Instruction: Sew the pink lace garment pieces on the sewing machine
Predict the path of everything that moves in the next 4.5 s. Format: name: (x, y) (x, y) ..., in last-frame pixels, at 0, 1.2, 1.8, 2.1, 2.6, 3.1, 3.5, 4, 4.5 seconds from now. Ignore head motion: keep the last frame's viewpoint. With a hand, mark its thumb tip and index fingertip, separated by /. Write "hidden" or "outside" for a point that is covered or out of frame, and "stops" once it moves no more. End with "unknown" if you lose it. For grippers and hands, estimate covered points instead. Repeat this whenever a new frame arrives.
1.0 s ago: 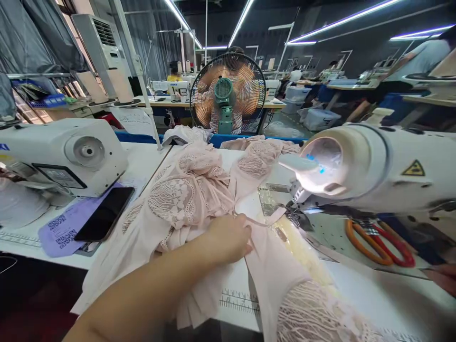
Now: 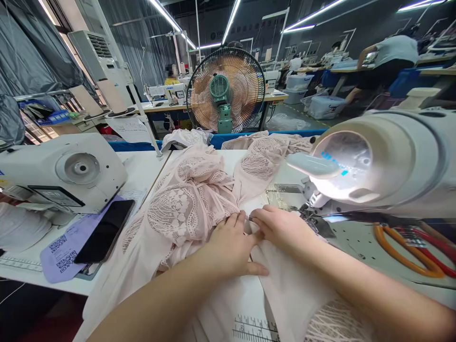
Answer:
small flat metal strip: (249, 226) (249, 226) (249, 226) (250, 226) (251, 227) (251, 226) (255, 228) (260, 231) (260, 229)
right hand: (260, 219)/(258, 226) (260, 221)/(263, 228) (272, 226)/(272, 233) (259, 220)/(261, 229) (268, 227)/(269, 234) (268, 227)/(266, 231) (274, 227)/(274, 234) (270, 225)/(267, 230) (286, 231)/(286, 241)

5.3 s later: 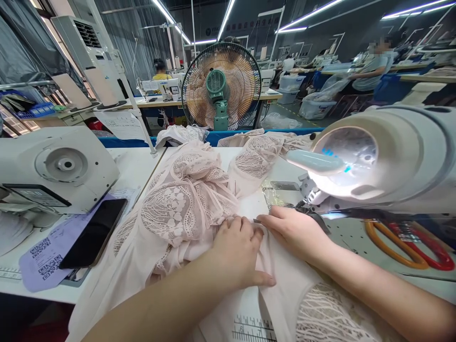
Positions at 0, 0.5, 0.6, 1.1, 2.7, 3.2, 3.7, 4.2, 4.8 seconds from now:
pink lace garment piece: (299, 290) (304, 292) (304, 292) (303, 291) (320, 316) (311, 310) (310, 299) (305, 294) (306, 297)
small flat metal strip: (258, 224) hidden hidden hidden outside stops
left hand: (280, 283)/(259, 229) (276, 281)/(259, 227) (277, 281)/(260, 227) (277, 283)/(259, 228) (258, 229)/(246, 233) (265, 225)/(263, 228) (277, 221)/(272, 221) (271, 222)/(268, 210) (274, 223)/(276, 214)
right hand: (268, 222)/(261, 222) (276, 221)/(275, 226) (280, 222)/(277, 228) (273, 220)/(268, 224) unknown

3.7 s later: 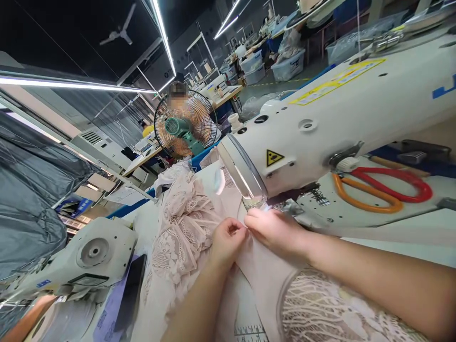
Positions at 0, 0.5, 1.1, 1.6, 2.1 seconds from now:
left hand: (245, 230)/(242, 231) (245, 231)/(241, 221) (246, 232)/(246, 223) (243, 231)/(244, 223) (233, 223)/(241, 226)
right hand: (251, 226)/(249, 231) (255, 223)/(256, 228) (255, 228)/(251, 230) (255, 234)/(259, 236) (258, 246)/(258, 246)

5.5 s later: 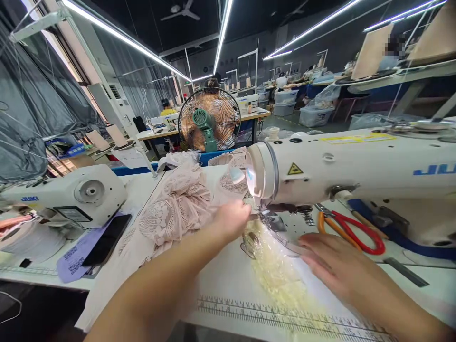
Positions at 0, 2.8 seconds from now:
pink elastic strap: (299, 250) (313, 263)
left hand: (244, 219)/(244, 217) (256, 218)/(263, 214)
right hand: (305, 255)/(298, 244) (329, 275)/(334, 283)

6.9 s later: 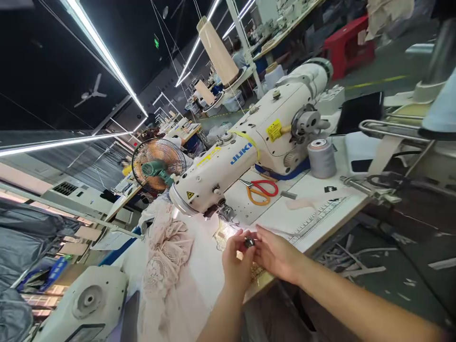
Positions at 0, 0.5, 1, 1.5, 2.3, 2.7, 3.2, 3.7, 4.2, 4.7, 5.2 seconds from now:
pink lace garment piece: hidden hidden hidden hidden hidden hidden hidden (198, 273) (198, 273) (198, 273) (260, 290)
metal bobbin case: (249, 242) (247, 235) (248, 241) (245, 255) (255, 260) (240, 251) (236, 247) (240, 254) (240, 252) (244, 250) hidden
left hand: (251, 248)/(246, 242) (247, 240)/(242, 237) (251, 250)/(244, 242) (252, 266)/(245, 253) (260, 271)/(255, 259) (239, 256)/(243, 245) (237, 251)/(240, 241) (240, 257)/(243, 249) (240, 255)/(243, 247) (239, 250)/(246, 252) (244, 244)/(247, 248)
right hand: (251, 229)/(246, 234) (249, 230)/(248, 234) (251, 240)/(244, 237) (251, 257)/(235, 244) (252, 259)/(249, 252) (239, 250)/(241, 245) (233, 246)/(238, 246) (237, 251)/(240, 252) (236, 253)/(240, 252) (241, 251)/(242, 250) (308, 321)/(306, 329)

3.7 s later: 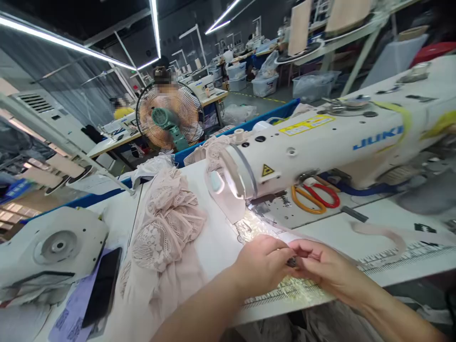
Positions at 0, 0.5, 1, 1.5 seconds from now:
pink lace garment piece: (310, 321) (310, 321) (310, 321) (331, 325)
left hand: (298, 268)/(298, 258) (292, 263)/(295, 254) (286, 255)/(292, 258) (290, 248)/(292, 254)
right hand: (286, 256)/(283, 256) (286, 259)/(285, 256) (284, 255)/(285, 254) outside

